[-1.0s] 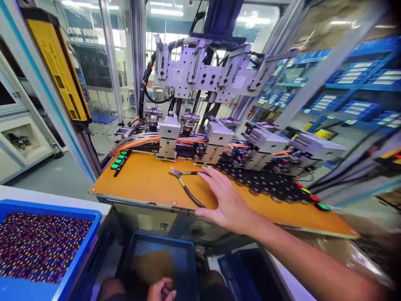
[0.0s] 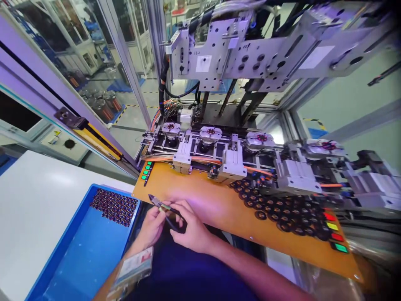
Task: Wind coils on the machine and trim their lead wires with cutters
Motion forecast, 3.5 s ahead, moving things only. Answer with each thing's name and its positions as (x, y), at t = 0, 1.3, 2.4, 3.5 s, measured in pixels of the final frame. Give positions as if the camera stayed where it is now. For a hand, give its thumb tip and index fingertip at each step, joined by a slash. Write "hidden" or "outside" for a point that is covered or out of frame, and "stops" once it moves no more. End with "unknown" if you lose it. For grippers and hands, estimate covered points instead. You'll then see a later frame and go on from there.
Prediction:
black-handled wire cutters: (167, 212) (182, 118) (181, 113) (237, 122)
left hand: (165, 212)/(174, 204) (175, 194)/(172, 187) (175, 193)/(173, 187) (173, 191)/(172, 185)
right hand: (173, 235)/(167, 208) (170, 118)/(177, 123) (172, 116)/(178, 122) (217, 126)/(228, 130)

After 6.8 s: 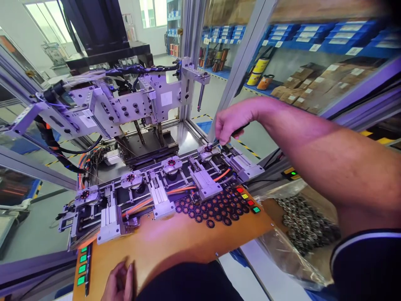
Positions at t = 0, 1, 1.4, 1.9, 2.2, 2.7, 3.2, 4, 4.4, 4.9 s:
black-handled wire cutters: (227, 138) (167, 248) stops
copper-wound stator: (85, 195) (85, 195) (85, 195) (89, 204) (74, 203) (118, 275) (118, 266) stops
copper-wound stator: (131, 178) (131, 178) (131, 178) (130, 182) (127, 182) (132, 270) (129, 260) stops
copper-wound stator: (171, 164) (171, 164) (171, 164) (171, 164) (171, 164) (171, 164) (171, 164) (171, 165) outside (111, 283)
copper-wound stator: (207, 150) (207, 150) (207, 150) (207, 150) (207, 150) (207, 150) (207, 150) (185, 209) (164, 264) (124, 275)
left hand: (131, 269)/(123, 263) (154, 289)/(152, 276) (73, 237)/(70, 222) (89, 209)/(89, 199) (74, 215)/(72, 206) (122, 279)/(123, 276) (150, 190)/(149, 176) (175, 175)/(172, 167) outside (128, 290)/(112, 271)
right hand: (211, 140)/(221, 142) (172, 255)/(178, 256) (142, 211)/(140, 203) (128, 196)/(125, 190) (123, 196)/(124, 192) (134, 285)/(133, 283) (202, 159)/(201, 153) unknown

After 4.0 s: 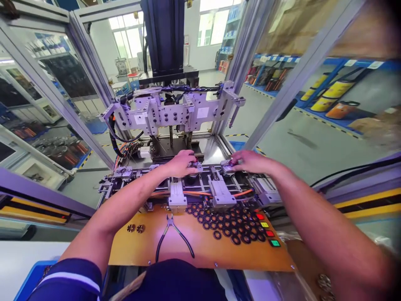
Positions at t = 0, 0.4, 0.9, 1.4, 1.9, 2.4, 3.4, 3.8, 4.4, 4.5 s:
copper-wound stator: (194, 165) (122, 250) (126, 236) stops
copper-wound stator: (196, 206) (168, 237) (135, 235) stops
bare black stator core: hidden hidden hidden (216, 233) (157, 249) (130, 247) (125, 172) stops
left hand: (196, 172)/(195, 166) (126, 245)/(128, 248) (135, 246)/(128, 228) (145, 238)/(139, 223) (154, 255)/(161, 237) (137, 255)/(133, 238) (125, 237)/(121, 229) (125, 237)/(120, 229) (122, 189)/(121, 178) (126, 182)/(126, 172)

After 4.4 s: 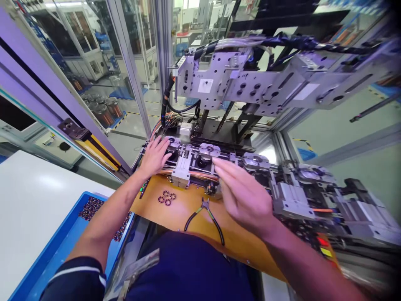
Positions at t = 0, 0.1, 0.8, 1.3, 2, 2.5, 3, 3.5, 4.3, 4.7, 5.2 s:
bare black stator core: hidden hidden (246, 223) (211, 224) (212, 144) stops
bare black stator core: hidden hidden hidden hidden hidden hidden hidden (259, 218) (214, 220) (217, 210) (263, 151)
left hand: (169, 156)/(169, 144) (173, 150)/(174, 140) (194, 208)/(196, 197) (209, 232)/(212, 216) (155, 205)/(150, 197) (154, 202)/(150, 194) (204, 162)/(207, 149) (217, 168)/(220, 144) (216, 231)/(220, 216) (204, 219)/(206, 204) (162, 200)/(156, 190)
right hand: (225, 184)/(214, 168) (244, 207)/(236, 192) (247, 228)/(240, 226) (215, 233)/(209, 230) (214, 147)/(209, 149) (220, 151)/(209, 150) (253, 154)/(237, 140) (258, 228)/(250, 219) (219, 227)/(213, 226) (225, 210)/(218, 213) (268, 154)/(260, 156)

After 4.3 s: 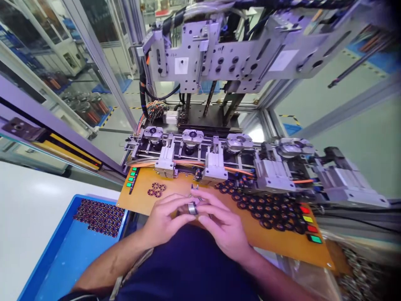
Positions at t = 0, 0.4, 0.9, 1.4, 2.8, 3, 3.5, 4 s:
bare black stator core: (192, 208) (194, 198) (241, 131) (240, 135) stops
bare black stator core: hidden hidden hidden hidden (276, 221) (242, 228) (213, 215) (321, 127)
left hand: (195, 218)/(198, 203) (184, 208)/(184, 193) (144, 195)/(139, 186) (146, 193)/(140, 183) (184, 207)/(183, 198) (223, 237)/(225, 215) (210, 224)/(216, 207) (235, 169)/(239, 150)
right hand: (198, 214)/(192, 214) (201, 197)/(196, 200) (246, 134)/(239, 137) (250, 136)/(238, 137) (275, 227)/(264, 222) (256, 237)/(251, 234) (224, 223)/(220, 223) (332, 129)/(319, 132)

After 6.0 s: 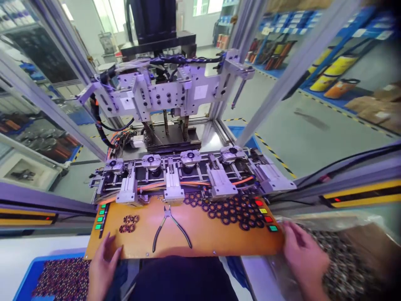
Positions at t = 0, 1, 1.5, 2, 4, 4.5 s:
copper-wound stator: (123, 228) (97, 250) (97, 267) outside outside outside
left hand: (120, 246)/(111, 234) (107, 247)/(97, 238) (103, 263)/(88, 256) outside outside outside

